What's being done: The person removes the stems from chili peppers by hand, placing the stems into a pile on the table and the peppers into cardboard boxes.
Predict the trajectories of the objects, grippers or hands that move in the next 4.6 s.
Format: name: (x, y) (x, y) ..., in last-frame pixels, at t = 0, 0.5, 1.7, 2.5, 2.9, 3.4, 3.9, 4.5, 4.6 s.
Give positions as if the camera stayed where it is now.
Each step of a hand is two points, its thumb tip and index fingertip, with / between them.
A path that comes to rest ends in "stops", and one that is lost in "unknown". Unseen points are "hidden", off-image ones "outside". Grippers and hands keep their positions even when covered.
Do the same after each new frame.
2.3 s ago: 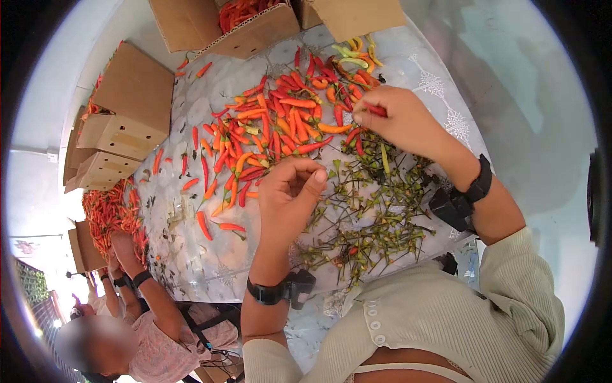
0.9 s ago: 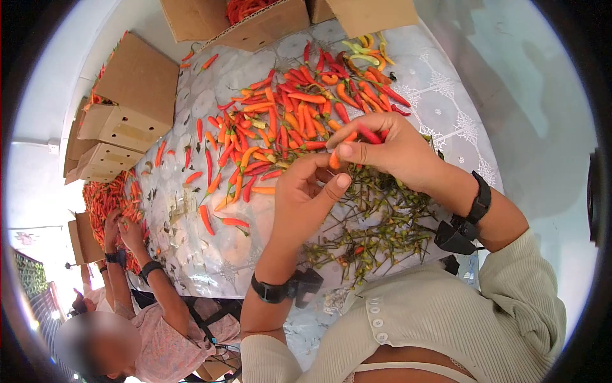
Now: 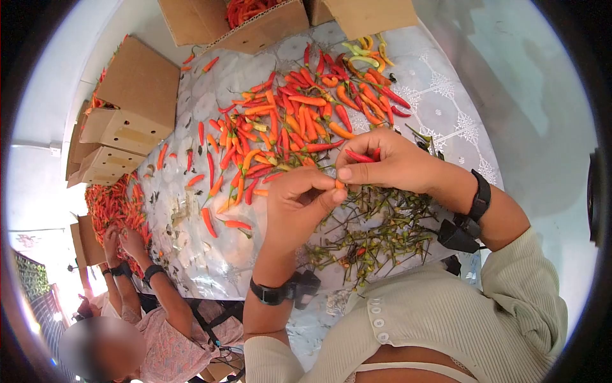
bunch of dark red chilies: (361, 156) (367, 197) (378, 106) (374, 131) (370, 144) (367, 156) (365, 146) (360, 180) (359, 179)
small orange chili: (339, 184) (357, 236) (308, 154) (296, 173) (301, 179) (309, 182) (312, 185) hidden hidden
curved yellow-orange chili: (340, 131) (340, 131) (340, 131) (334, 154) (336, 149) (350, 156) (343, 169) (347, 210) (348, 216)
left hand: (344, 194)/(338, 191) (352, 253)/(346, 244) (306, 165)/(307, 154) (321, 170)/(311, 157) (323, 168)/(320, 161) (335, 175)/(332, 174) (338, 188)/(333, 185) (336, 179)/(341, 171) (343, 177)/(346, 171)
right hand: (340, 176)/(341, 179) (361, 234)/(359, 232) (360, 113)/(361, 118) (349, 134)/(353, 137) (341, 150)/(344, 149) (337, 177)/(342, 169) (345, 157)/(341, 168) (337, 207)/(335, 186) (338, 200)/(335, 178)

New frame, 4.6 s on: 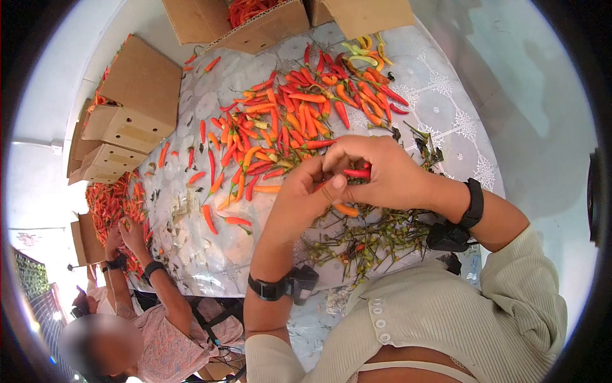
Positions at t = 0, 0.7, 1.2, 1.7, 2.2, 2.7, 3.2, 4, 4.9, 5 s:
bunch of dark red chilies: (358, 172) (360, 132) (379, 122) (364, 157) (363, 159) (370, 130) (373, 147) (362, 145) (362, 163) (363, 170)
curved yellow-orange chili: (346, 210) (345, 226) (308, 175) (308, 169) (307, 177) (306, 186) (303, 204) hidden hidden hidden
plump red chili: (341, 113) (343, 111) (342, 122) (343, 166) (340, 170) (342, 135) (317, 175) (320, 180) (311, 185) (313, 190)
small red chili: (361, 157) (361, 157) (361, 157) (361, 157) (361, 157) (361, 157) (356, 164) (348, 176) (353, 167) (355, 174)
left hand: (342, 171)/(344, 166) (353, 234)/(350, 220) (309, 162)/(310, 153) (322, 164)/(319, 162) (325, 171)/(324, 175) (335, 182)/(324, 168) (312, 159)/(325, 163) (342, 175)/(337, 166) (338, 184)/(330, 181) (340, 193)/(332, 191)
right hand: (337, 194)/(334, 172) (362, 135)/(352, 123) (354, 129)/(346, 115) (339, 182)/(338, 164) (340, 184)/(338, 172) (346, 142)/(341, 129) (364, 173)/(360, 155) (338, 160)/(337, 158) (342, 192)/(350, 184) (344, 200)/(352, 194)

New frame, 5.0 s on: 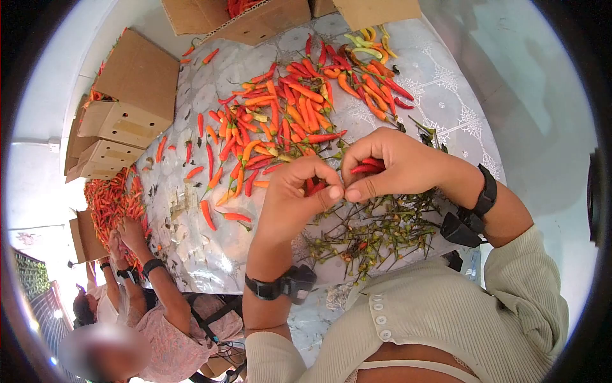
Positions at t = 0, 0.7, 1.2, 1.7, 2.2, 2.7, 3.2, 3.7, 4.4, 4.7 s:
bunch of dark red chilies: (368, 167) (388, 127) (379, 116) (372, 143) (372, 146) (386, 142) (361, 157) (369, 144) (406, 88) (421, 76)
long red chili: (325, 138) (324, 138) (334, 136) (360, 139) (360, 146) (361, 119) (340, 159) (282, 179) hidden hidden
left hand: (344, 190)/(335, 188) (308, 147)/(298, 136) (321, 153)/(310, 154) (339, 168)/(330, 174) (339, 175)/(333, 179) (354, 196)/(339, 184) (328, 162)/(316, 157) (270, 144)/(283, 149) (165, 181)/(166, 181) (180, 154)/(180, 152)
right hand: (349, 198)/(356, 191) (369, 105)/(358, 109) (357, 132)/(353, 124) (339, 163)/(342, 160) (346, 164)/(344, 167) (360, 115)/(353, 129) (339, 178)/(343, 175) (337, 160)/(351, 159) (373, 86)/(379, 97) (388, 71)/(392, 83)

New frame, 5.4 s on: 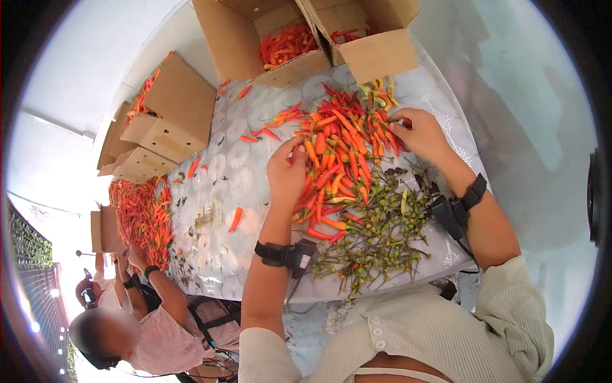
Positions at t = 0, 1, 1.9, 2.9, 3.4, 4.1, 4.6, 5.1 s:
bunch of dark red chilies: (404, 123) (402, 137) (443, 71) hidden hidden hidden hidden hidden
pile of red and orange chilies: (335, 153) (340, 158) (332, 132) stops
tapered orange chili: hidden hidden hidden hidden (345, 131) (353, 161) (352, 161) (352, 167)
short red chili: hidden hidden hidden hidden (301, 166) (314, 173) (315, 178) (320, 185)
left hand: (302, 148)/(302, 139) (311, 161)/(310, 160) (282, 160)/(287, 146) (284, 155)/(292, 156) (313, 157)/(315, 157) (331, 165)/(333, 169) (334, 173)/(332, 176) (340, 187)/(339, 189)
right hand: (394, 126)/(394, 120) (392, 107)/(377, 128) (439, 30)/(424, 33) (356, 154)/(366, 146) (347, 148)/(354, 140) (336, 174)/(339, 165) (340, 176)/(339, 170) (353, 173)/(344, 173)

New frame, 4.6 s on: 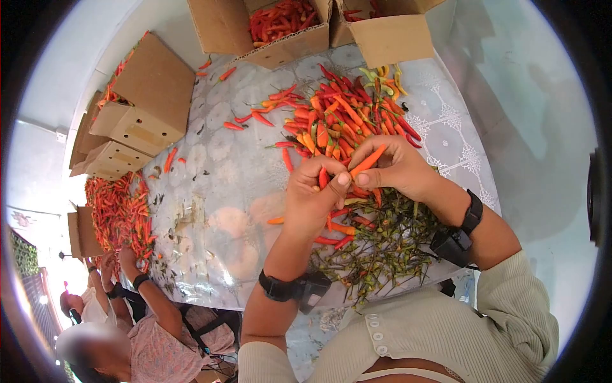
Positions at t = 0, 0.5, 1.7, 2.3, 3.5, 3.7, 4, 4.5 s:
tapered orange chili: (369, 160) (370, 167) (388, 150) (385, 150) (385, 169) (374, 170) (378, 165) (388, 156)
short red chili: (323, 178) (332, 189) (315, 178) (321, 177) (310, 176) (279, 171) (272, 166) (306, 171)
red-orange chili: hidden hidden (333, 171) (364, 149) (375, 139) (361, 164) (365, 157) (387, 168)
slender red chili: hidden hidden hidden hidden hidden hidden (336, 158) (364, 167)
left hand: (347, 173)/(344, 176) (358, 192)/(354, 193) (334, 182)/(321, 167) (352, 177)/(338, 170) (334, 169)/(330, 169) (287, 162)/(299, 161) (270, 158)/(286, 158) (327, 160)/(326, 160)
right hand: (357, 178)/(352, 169) (372, 175)/(359, 173) (378, 121)/(368, 148) (355, 160)/(356, 159) (366, 150)/(360, 160) (349, 178)/(338, 179) (352, 168)/(347, 185) (350, 181)/(353, 171)

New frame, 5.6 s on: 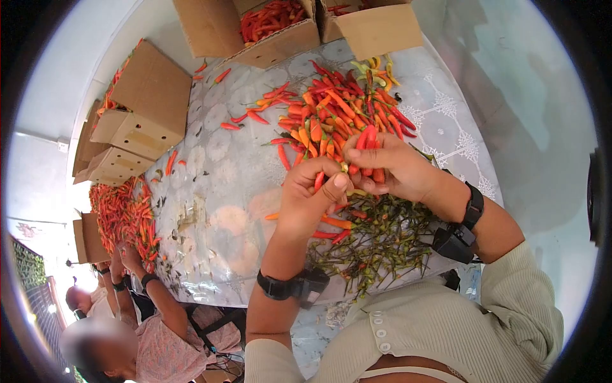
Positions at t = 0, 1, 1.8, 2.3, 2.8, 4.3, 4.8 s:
short red chili: (318, 181) (308, 167) (309, 167) (320, 171) (323, 180) (294, 166) (294, 166)
red-orange chili: (371, 140) (358, 175) (375, 124) (374, 133) (373, 142) (372, 137) (363, 152)
slender red chili: (361, 144) hidden (361, 122) (366, 133) (366, 142) (362, 134) (350, 154)
long orange chili: hidden hidden (350, 163) (367, 150) (374, 159) (375, 165) (373, 151)
left hand: (342, 175)/(340, 179) (330, 153)/(317, 148) (326, 154)/(327, 159) (341, 159)/(335, 159) (349, 179)/(343, 178) (312, 153)/(305, 154) (312, 151)/(312, 147)
right hand: (351, 148)/(351, 159) (348, 194)/(351, 175) (355, 134)/(350, 131) (345, 158)/(352, 151) (353, 176)/(358, 171) (352, 145)/(348, 151) (347, 169)/(341, 167)

